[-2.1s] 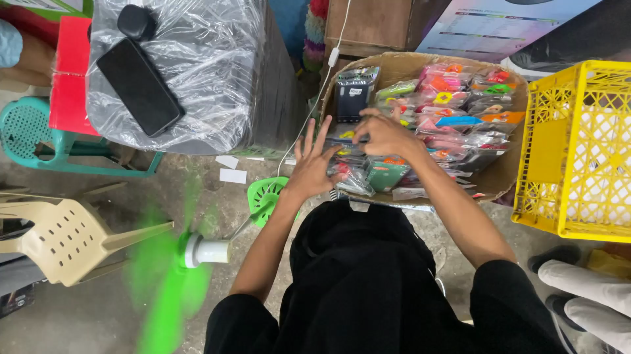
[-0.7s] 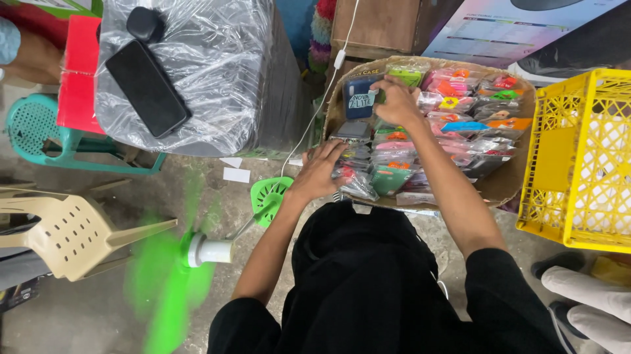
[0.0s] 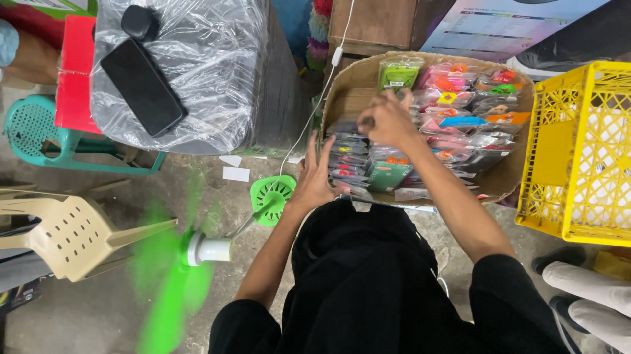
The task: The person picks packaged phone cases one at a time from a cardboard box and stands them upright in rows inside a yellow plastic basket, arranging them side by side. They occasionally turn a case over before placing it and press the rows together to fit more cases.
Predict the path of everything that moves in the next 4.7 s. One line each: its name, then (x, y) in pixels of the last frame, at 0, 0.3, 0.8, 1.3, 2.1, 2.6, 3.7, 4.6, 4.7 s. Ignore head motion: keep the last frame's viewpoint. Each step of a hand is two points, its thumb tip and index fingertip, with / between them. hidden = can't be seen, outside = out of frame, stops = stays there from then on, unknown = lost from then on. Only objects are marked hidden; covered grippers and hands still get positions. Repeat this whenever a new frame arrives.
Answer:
bunch of clear phone case packets with red and yellow tags: (349, 160) (347, 151) (351, 129) (356, 119) stops
pale blue and white packaged phone case: hidden hidden hidden hidden hidden hidden (459, 192) (388, 142) (377, 138)
left hand: (351, 193)/(329, 135) (350, 177)/(318, 132) (336, 169)/(321, 137) (391, 181)/(391, 163) (458, 199)/(458, 164) (457, 198)/(456, 170) (446, 194)/(429, 180) (379, 124)/(373, 109) (366, 120)/(361, 105)
right hand: (362, 132)/(362, 125) (352, 166)/(353, 114) (365, 154)/(359, 113) (427, 221)/(413, 194) (485, 210)/(509, 170) (472, 203)/(502, 167) (472, 206)/(509, 175) (448, 190)/(479, 163) (460, 182)/(487, 166)

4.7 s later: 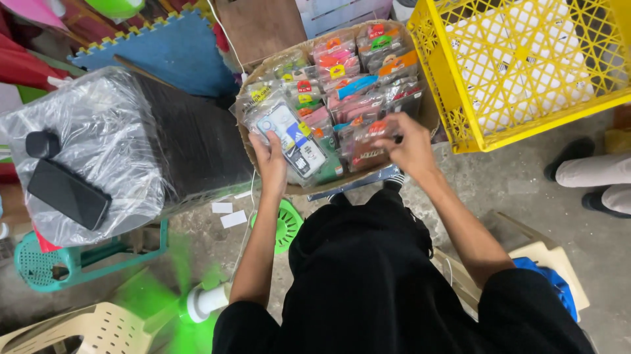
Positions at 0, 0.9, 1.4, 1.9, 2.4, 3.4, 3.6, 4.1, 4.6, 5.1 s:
brown packaged phone case: (369, 146) (316, 131) (328, 121) (347, 116) hidden hidden hidden hidden hidden hidden
purple packaged phone case: hidden (380, 151) (391, 127) (410, 120) (345, 121) (348, 115) (355, 119) (357, 130) (333, 125) hidden
black phone case in red-tagged packet: hidden hidden hidden hidden hidden (400, 104) (398, 108) (385, 111) (351, 92) (334, 126)
left hand: (270, 132)/(263, 121) (322, 139)/(301, 113) (332, 122)/(305, 106) (352, 117)/(319, 103) (351, 126)/(327, 111) (351, 119)/(316, 102) (366, 129)/(329, 101) (373, 126)/(339, 96) (332, 120)/(314, 107) (335, 123)/(313, 108)
right hand: (374, 143)/(387, 119) (401, 161)/(405, 134) (405, 110)/(408, 102) (408, 73)/(407, 70) (409, 98)/(411, 79) (405, 78)/(387, 73) (397, 78)/(377, 74) (362, 64)/(360, 40) (372, 92)/(374, 66) (358, 97)/(361, 72)

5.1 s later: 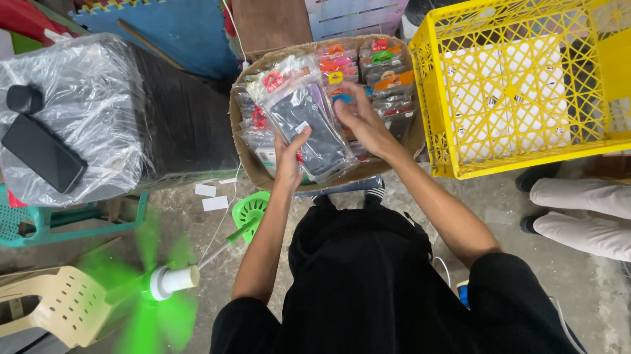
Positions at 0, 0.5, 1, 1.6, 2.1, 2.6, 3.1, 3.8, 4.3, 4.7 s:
black phone case in red-tagged packet: (309, 133) (287, 132) (282, 141) (298, 133) hidden hidden hidden hidden hidden hidden
lavender LV packaged phone case: hidden hidden (352, 157) (337, 137) (304, 134) (302, 123) (337, 106) (511, 79) (485, 73) (497, 67)
left hand: (308, 130)/(292, 111) (287, 132)/(275, 119) (281, 138)/(269, 125) (295, 131)/(287, 124) (311, 132)/(298, 116) (273, 114)/(264, 97) (309, 92)/(305, 67) (453, 64)/(432, 45) (469, 72)/(446, 51) (465, 72)/(444, 50)
right hand: (333, 110)/(342, 86) (345, 119)/(354, 108) (373, 159)/(374, 154) (349, 80)/(356, 75) (343, 91)/(355, 63) (313, 114)/(326, 92) (332, 114)/(359, 79) (501, 80)/(518, 61) (456, 79)/(485, 58) (480, 142)/(475, 70)

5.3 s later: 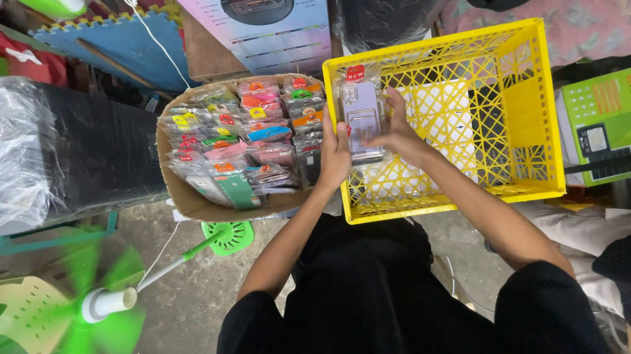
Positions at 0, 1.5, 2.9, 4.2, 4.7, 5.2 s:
purple packaged phone case: hidden (350, 125) hidden (327, 113) stops
lavender LV packaged phone case: (362, 118) (361, 124) (358, 105) stops
pink and mint phone case in blue-topped packet: (268, 137) (268, 137) (268, 137) (254, 141) (248, 143) (238, 108)
left hand: (342, 123)/(327, 102) (343, 118)/(329, 105) (246, 127)/(240, 113) (229, 159)/(214, 134) (255, 148)/(229, 116) (221, 110)/(228, 99)
right hand: (364, 146)/(388, 87) (348, 188)/(360, 107) (276, 137)/(271, 103) (265, 140)/(262, 139) (228, 126)/(230, 89) (223, 131)/(250, 87)

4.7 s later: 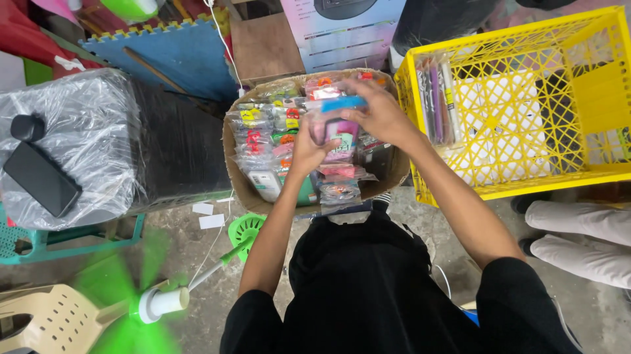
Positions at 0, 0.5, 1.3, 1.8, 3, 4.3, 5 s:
pink and mint phone case in blue-topped packet: (341, 136) (345, 98) (518, 59) (484, 84) hidden hidden hidden
pink packaged phone case with green logo: hidden (332, 145) (396, 104) (401, 108) (466, 96) (475, 114) (465, 111)
pink quilted 5G packaged phone case: hidden hidden hidden hidden hidden (433, 100) (542, 73)
left hand: (342, 142)/(314, 111) (329, 101)/(326, 92) (417, 93)/(399, 80) (422, 95)/(403, 82) (454, 97)/(445, 76) (443, 90)/(427, 78) (434, 77)/(424, 66)
right hand: (341, 115)/(343, 79) (343, 119)/(361, 77) (500, 95)/(538, 43) (481, 100)/(492, 76) (483, 92)/(495, 76) (496, 89)/(505, 64) (543, 92)/(591, 56)

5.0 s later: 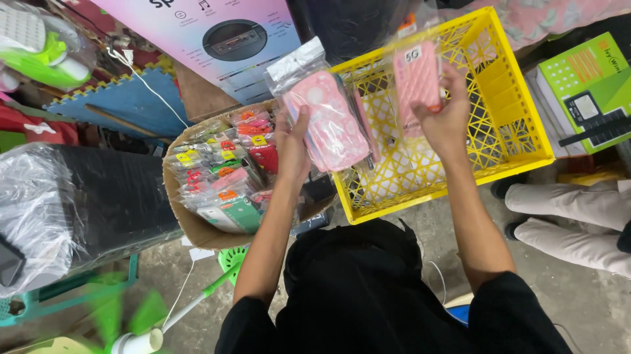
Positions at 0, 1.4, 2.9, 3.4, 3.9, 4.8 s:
pink quilted 5G packaged phone case: (417, 84) (370, 127) stops
pale pink packaged phone case: (327, 120) (380, 121) (364, 131) stops
iridescent pink packaged phone case: hidden (318, 119) (275, 181) (275, 181) (264, 180) (271, 180)
black phone case in NEW CASE packet: hidden hidden (290, 180) (292, 180) (273, 188) (168, 199)
left hand: (304, 109)/(298, 98) (301, 113)/(295, 99) (255, 198)/(255, 184) (251, 190)/(251, 173) (262, 199)/(242, 161) (184, 206)/(171, 195)
right hand: (414, 103)/(440, 68) (376, 114)/(389, 93) (299, 183)/(287, 154) (301, 190)/(290, 161) (285, 182)/(275, 166) (232, 208)/(238, 181)

